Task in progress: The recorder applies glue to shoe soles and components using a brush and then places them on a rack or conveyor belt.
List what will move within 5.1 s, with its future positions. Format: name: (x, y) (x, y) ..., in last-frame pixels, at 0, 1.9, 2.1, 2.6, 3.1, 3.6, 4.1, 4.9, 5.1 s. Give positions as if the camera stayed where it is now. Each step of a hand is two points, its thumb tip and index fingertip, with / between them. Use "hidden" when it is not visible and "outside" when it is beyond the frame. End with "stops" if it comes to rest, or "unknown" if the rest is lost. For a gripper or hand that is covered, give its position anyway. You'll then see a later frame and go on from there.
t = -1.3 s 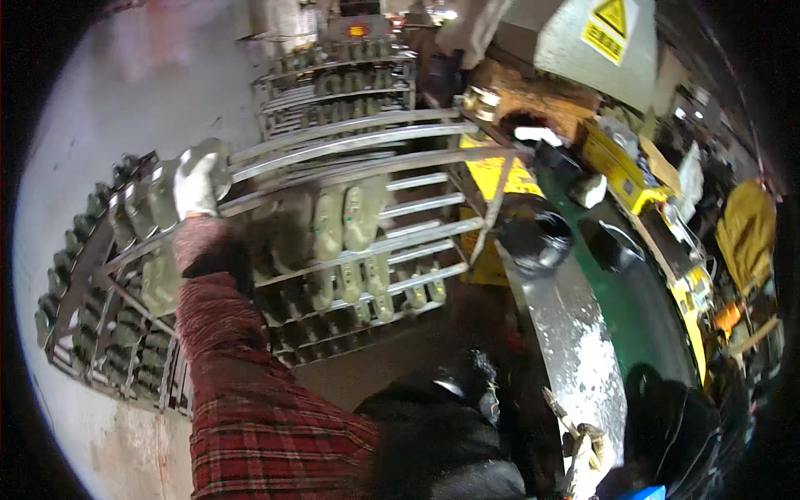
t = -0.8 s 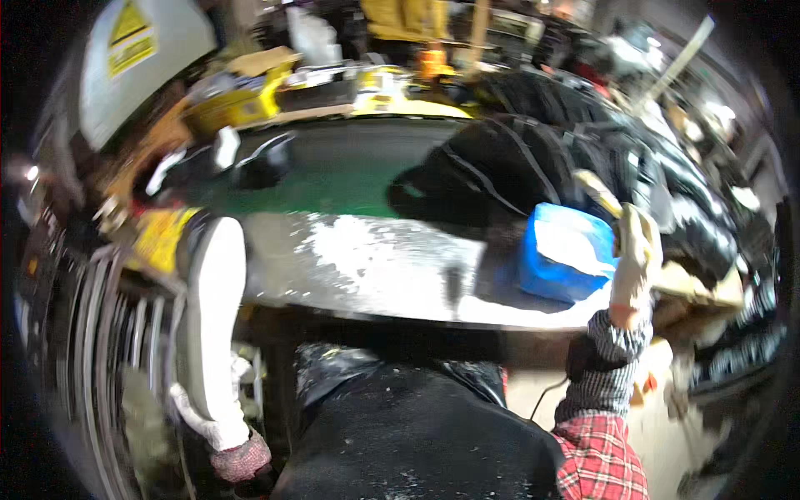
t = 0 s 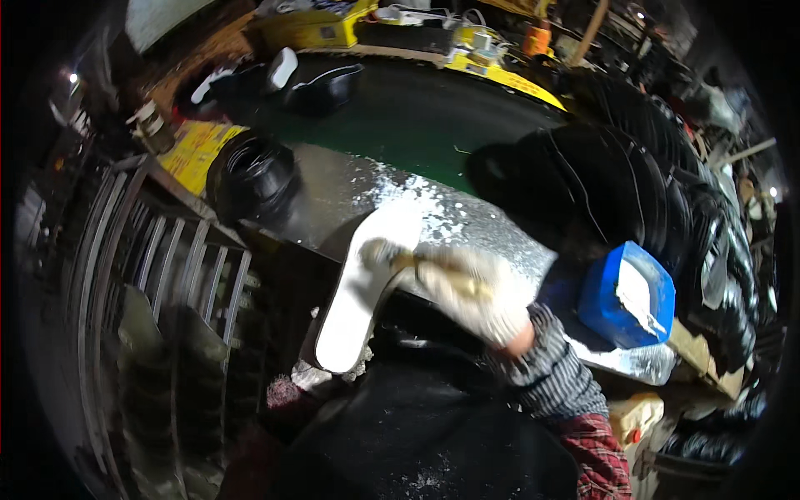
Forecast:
wooden-handled glue brush: (419, 264) (416, 213) (415, 205) (407, 253) (497, 286) (657, 308) (554, 255) (340, 295) (470, 307)
green shoe last with white sole: (366, 285) (353, 279) (349, 283) (330, 86) stops
black shoe upper: (254, 175) (254, 175) (254, 175) (254, 175) (252, 176) (302, 183) (401, 271) (407, 207) (409, 218)
left hand: (329, 311)/(361, 321) (307, 313)/(341, 311) (308, 312)/(337, 308) (308, 188)/(320, 176) (228, 165)/(226, 159) (297, 210)/(325, 254) (389, 286)/(389, 289) (390, 272)/(394, 283) (379, 217)/(381, 231)
right hand: (444, 265)/(444, 253) (423, 226)/(416, 209) (423, 221)/(418, 210) (424, 275)/(415, 252) (504, 305)/(508, 283) (657, 300)/(659, 303) (564, 271)/(570, 254) (349, 339)/(350, 290) (493, 325)/(491, 311)

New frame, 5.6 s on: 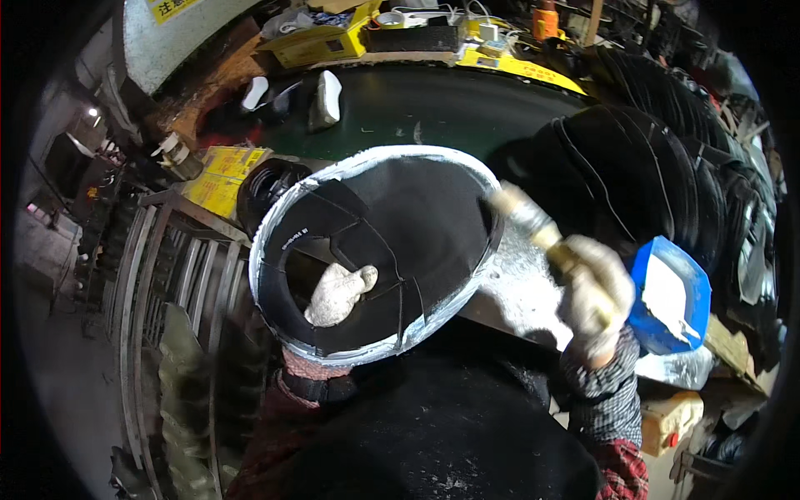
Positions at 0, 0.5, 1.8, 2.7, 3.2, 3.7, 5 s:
wooden-handled glue brush: (556, 250) (526, 293) (699, 251) (427, 215) (385, 268) (432, 325) (486, 299)
green shoe last with white sole: hidden hidden (310, 265) (385, 294) (391, 293) (393, 285) (352, 106)
black shoe upper: (375, 254) (294, 114) stops
left hand: (366, 266)/(378, 248) (379, 144)/(383, 132) (229, 331)/(277, 292) (336, 309)/(387, 325) (338, 310)/(387, 315) (340, 298)/(381, 295) (258, 170)/(243, 158)
right hand: (572, 261)/(573, 240) (547, 308)/(549, 296) (721, 269)/(717, 259) (431, 223)/(433, 218) (393, 274)/(405, 273) (461, 322)/(440, 331) (499, 318)/(494, 300)

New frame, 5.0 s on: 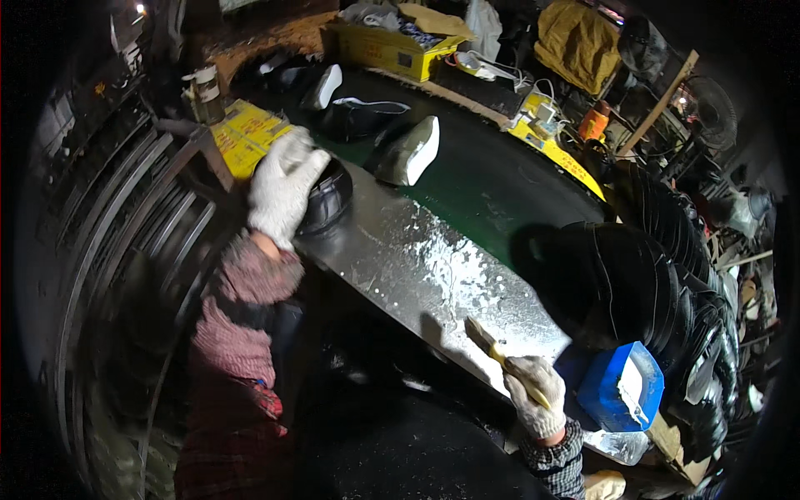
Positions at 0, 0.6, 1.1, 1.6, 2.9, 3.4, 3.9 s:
wooden-handled glue brush: (502, 360) (646, 364) (646, 420) (543, 284) (600, 315) (535, 376) (462, 354)
black shoe upper: (312, 194) (217, 147) (370, 263) (387, 302) (392, 270) (382, 122) (382, 122)
left hand: (322, 156)/(304, 134) (232, 215)/(232, 181) (391, 299)/(401, 287) (399, 328)/(408, 331) (422, 317)/(424, 316) (460, 209)/(458, 213) unknown
right hand: (508, 378)/(511, 363) (639, 397)/(649, 380) (648, 426)/(649, 426) (555, 295)/(550, 285) (612, 340)/(612, 321) (544, 386)/(543, 378) (491, 359)/(483, 349)

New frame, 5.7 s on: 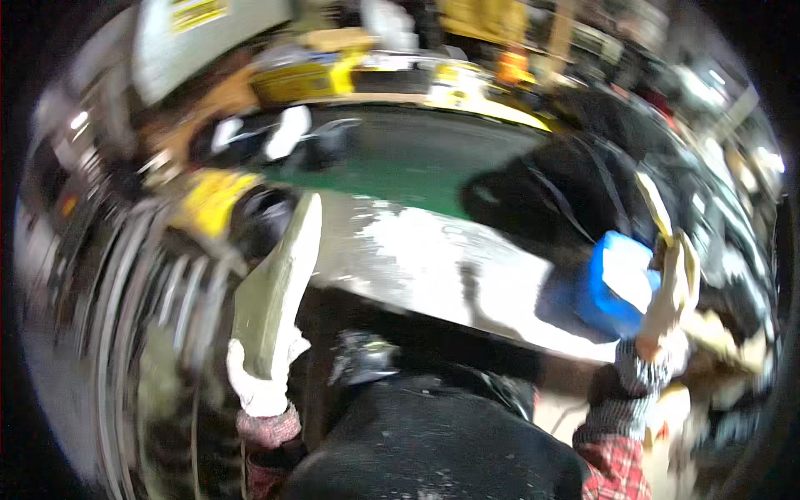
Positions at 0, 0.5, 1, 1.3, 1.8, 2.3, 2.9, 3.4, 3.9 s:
wooden-handled glue brush: (661, 222) (663, 306) (449, 250) (417, 235) (415, 337) (472, 226) (421, 255) (430, 286) (530, 293)
green shoe last with white sole: (278, 287) (388, 299) (373, 310) (378, 308) (362, 307) (369, 306) (364, 309) (344, 113) (344, 113)
left hand: (230, 340)/(269, 316) (324, 335)/(376, 355) (350, 342)/(377, 343) (357, 345)/(378, 339) (337, 324)/(376, 323) (354, 347)/(371, 336) (334, 339)/(366, 336) (300, 221)/(311, 213) (229, 212)/(225, 206)
right hand: (670, 256)/(668, 241) (681, 299)/(674, 302) (460, 245)/(454, 246) (429, 233)/(430, 237) (441, 337)/(419, 321) (488, 244)/(483, 233) (433, 270)/(415, 257) (443, 306)/(430, 288) (537, 310)/(542, 289)

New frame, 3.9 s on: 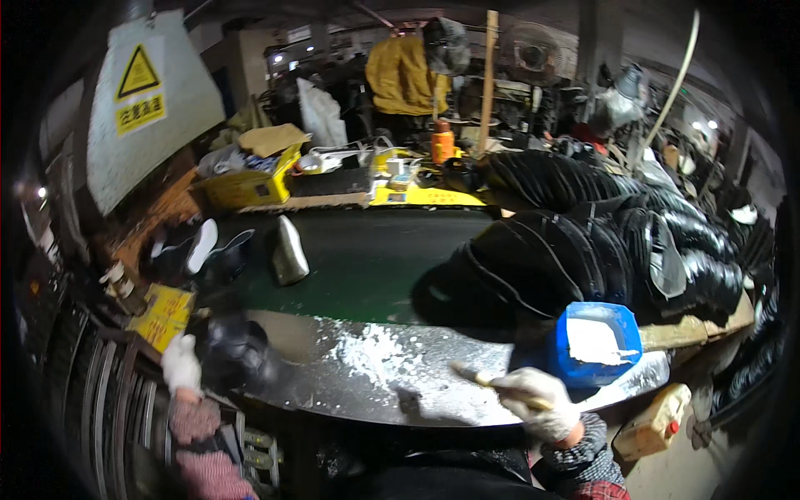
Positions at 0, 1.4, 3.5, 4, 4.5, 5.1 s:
wooden-handled glue brush: (498, 386) (452, 319) (480, 387) (450, 404) (367, 449) (391, 451)
black shoe upper: (229, 350) (361, 394) (334, 333) (262, 276) stops
left hand: (189, 340)/(184, 333) (365, 407)/(364, 422) (335, 345)/(340, 335) (203, 412)/(198, 396) unknown
right hand: (507, 399)/(507, 380) (462, 324)/(457, 317) (490, 401)/(491, 384) (464, 413)/(463, 400) (376, 453)/(377, 443) (408, 458)/(400, 442)

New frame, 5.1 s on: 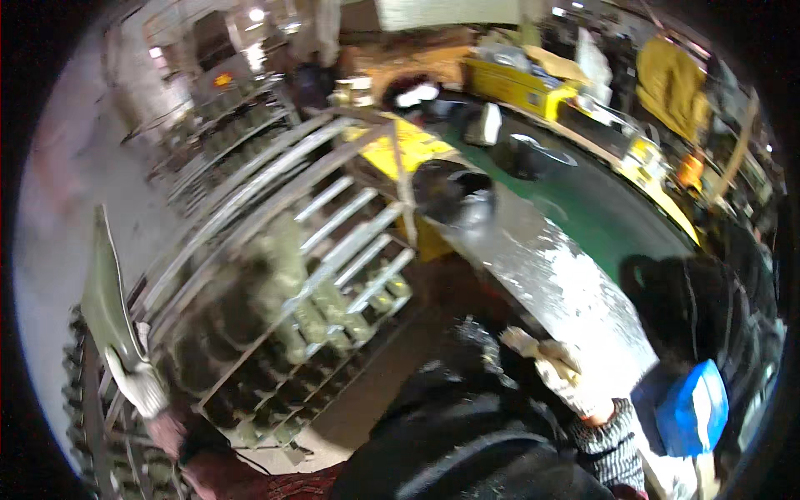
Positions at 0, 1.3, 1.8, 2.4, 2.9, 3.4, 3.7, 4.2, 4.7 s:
wooden-handled glue brush: (540, 355) (581, 303) (547, 365) (527, 371) (545, 328) (609, 341) (721, 380) (706, 436) (645, 281)
green shoe last with white sole: (110, 294) (505, 313) (519, 314) (511, 314) (493, 293) (561, 152) stops
black shoe upper: (454, 196) (454, 196) (454, 196) (454, 196) (454, 196) (462, 195) (458, 188) (540, 289) (534, 296)
left hand: (109, 348)/(114, 327) (453, 319)/(489, 338) (474, 312)/(506, 331) (466, 311)/(499, 324) (452, 287)/(480, 298) (453, 173)/(440, 159) (461, 192)/(459, 186) (541, 299)/(526, 303) (528, 312)/(537, 313)
right hand: (549, 370)/(549, 354) (595, 302)/(590, 302) (550, 348)/(550, 341) (563, 379)/(555, 366) (556, 347)/(553, 326) (606, 363)/(614, 344) (703, 402)/(713, 393) (713, 432)/(711, 436) (647, 296)/(647, 289)

